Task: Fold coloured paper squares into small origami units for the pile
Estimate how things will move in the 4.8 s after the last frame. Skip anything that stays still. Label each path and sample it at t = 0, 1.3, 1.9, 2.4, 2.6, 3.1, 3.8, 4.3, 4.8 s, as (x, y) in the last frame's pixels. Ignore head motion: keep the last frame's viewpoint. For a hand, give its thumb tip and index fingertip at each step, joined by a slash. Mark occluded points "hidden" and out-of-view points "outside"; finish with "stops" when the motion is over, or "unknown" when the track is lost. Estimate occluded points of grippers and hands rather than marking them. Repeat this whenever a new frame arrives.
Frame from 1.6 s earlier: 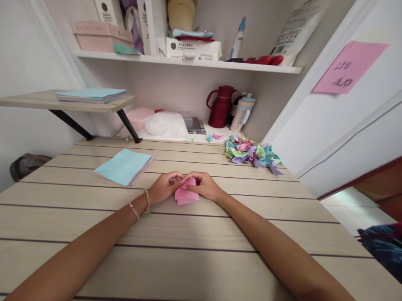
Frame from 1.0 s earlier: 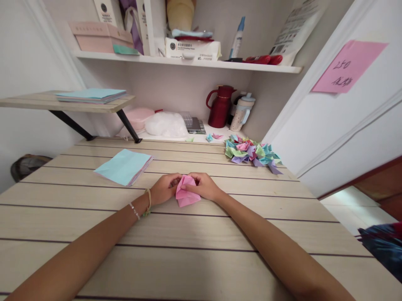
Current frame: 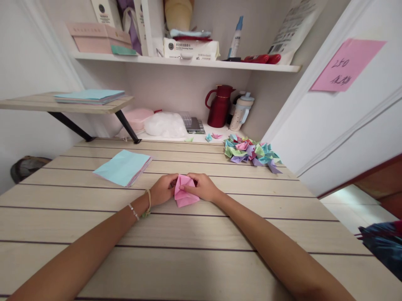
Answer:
pink origami paper: (185, 191) (185, 191) (185, 191) (185, 191) (185, 190) (188, 186) (185, 181) (187, 177) (185, 176)
left hand: (181, 190)/(186, 186) (181, 189)/(186, 186) (182, 189)/(186, 187) (182, 189)/(186, 186) (183, 187)/(186, 183) (180, 178)/(180, 177) (176, 172)/(178, 175) (180, 178)/(180, 176) (178, 174)/(176, 172)
right hand: (183, 188)/(186, 188) (183, 189)/(186, 187) (183, 188)/(187, 187) (183, 189)/(186, 187) (183, 186)/(185, 186) (189, 181)/(186, 177) (191, 177)/(192, 177) (193, 171)/(194, 175) (193, 173)/(191, 172)

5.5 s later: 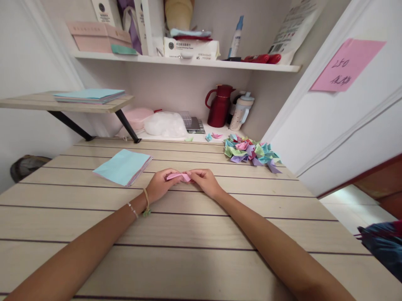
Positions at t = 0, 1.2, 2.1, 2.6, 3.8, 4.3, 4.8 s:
left hand: (181, 179)/(182, 177) (180, 177)/(180, 179) (179, 175)/(179, 179) (180, 176)/(181, 180) (184, 183)/(184, 176) (182, 182)/(186, 170) (180, 178)/(184, 168)
right hand: (189, 174)/(184, 177) (188, 178)/(183, 178) (187, 180)/(182, 179) (187, 179)/(183, 181) (184, 187)/(178, 181) (186, 182)/(180, 174) (188, 177)/(185, 168)

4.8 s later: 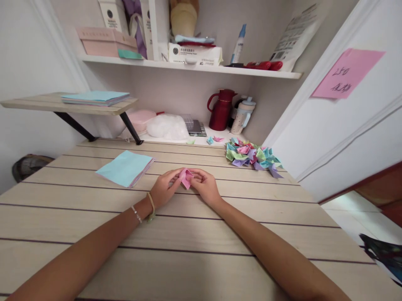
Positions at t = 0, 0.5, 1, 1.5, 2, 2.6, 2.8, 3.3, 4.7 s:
left hand: (182, 180)/(187, 171) (185, 186)/(189, 171) (180, 181)/(186, 170) (179, 177)/(181, 177) (183, 182)/(184, 176) (183, 181)/(185, 176) (185, 183)/(188, 177) (184, 181)/(185, 171) (183, 181)/(179, 176)
right hand: (190, 180)/(187, 171) (192, 182)/(185, 178) (189, 179)/(184, 172) (191, 177)/(189, 177) (187, 182)/(185, 174) (188, 180)/(183, 178) (188, 184)/(183, 177) (189, 180)/(185, 176) (191, 181)/(187, 177)

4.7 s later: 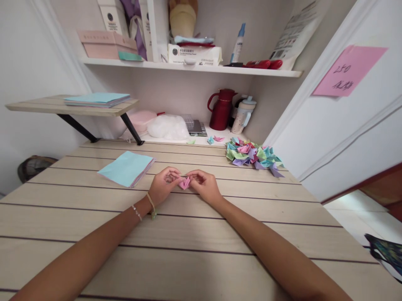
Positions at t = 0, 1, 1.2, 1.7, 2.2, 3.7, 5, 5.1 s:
pink origami paper: (185, 182) (184, 180) (187, 176) (182, 177) (180, 176) (260, 153) stops
light blue origami paper: (126, 168) (126, 168) (126, 168) (126, 168) (126, 168) (138, 159) (189, 166) (187, 166)
left hand: (183, 180)/(179, 175) (178, 176)/(176, 169) (185, 186)/(186, 177) (183, 180)/(181, 180) (179, 175)/(178, 177) (139, 167)/(133, 169) (177, 172)/(177, 173) (177, 171)/(172, 170)
right hand: (191, 181)/(187, 177) (189, 179)/(189, 180) (191, 177)/(192, 177) (185, 184)/(184, 176) (185, 186)/(185, 175) (273, 149)/(273, 149) (200, 171)/(199, 174) (201, 170)/(201, 167)

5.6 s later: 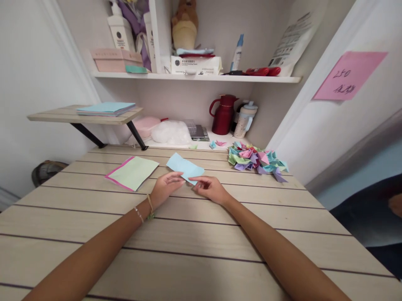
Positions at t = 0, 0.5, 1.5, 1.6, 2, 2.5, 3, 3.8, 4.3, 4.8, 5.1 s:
light blue origami paper: (185, 167) (187, 168) (185, 176) (185, 174) (182, 168) (182, 167) (186, 168) (188, 173) (191, 171) stops
left hand: (183, 183)/(182, 175) (184, 185)/(182, 179) (181, 179)/(181, 172) (182, 181)/(181, 171) (184, 181)/(185, 179) (182, 179)/(180, 171) (182, 176)/(183, 179) (178, 172)/(176, 180) (184, 168)/(184, 173) stops
right hand: (195, 190)/(190, 179) (197, 183)/(194, 179) (193, 192)/(195, 165) (193, 193)/(192, 172) (196, 178)/(197, 180) (196, 177)/(196, 172) (195, 175)/(192, 178) (194, 172)/(191, 175) (193, 170)/(191, 173) (195, 171)/(196, 168) (193, 173)/(191, 172)

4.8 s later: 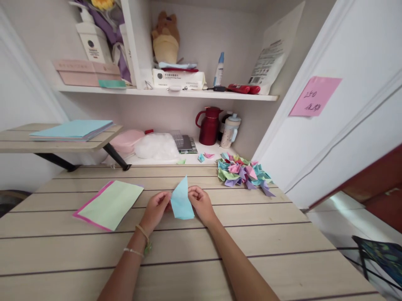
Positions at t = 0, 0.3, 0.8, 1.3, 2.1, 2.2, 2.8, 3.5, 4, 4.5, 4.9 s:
light blue origami paper: (182, 201) (184, 203) (180, 203) (179, 200) (179, 198) (178, 198) (177, 197) (175, 195) stops
left hand: (173, 196)/(174, 201) (175, 196)/(176, 198) (177, 201)/(175, 194) (174, 197)/(176, 195) (172, 195)/(173, 193) (171, 195)/(171, 193) (176, 198)/(175, 195) stops
right hand: (186, 197)/(187, 192) (183, 199)/(181, 197) (187, 203)/(180, 194) (185, 196)/(182, 196) (188, 193)/(189, 193) (188, 193)/(189, 193) (185, 196)/(184, 195) (183, 198)/(179, 197) stops

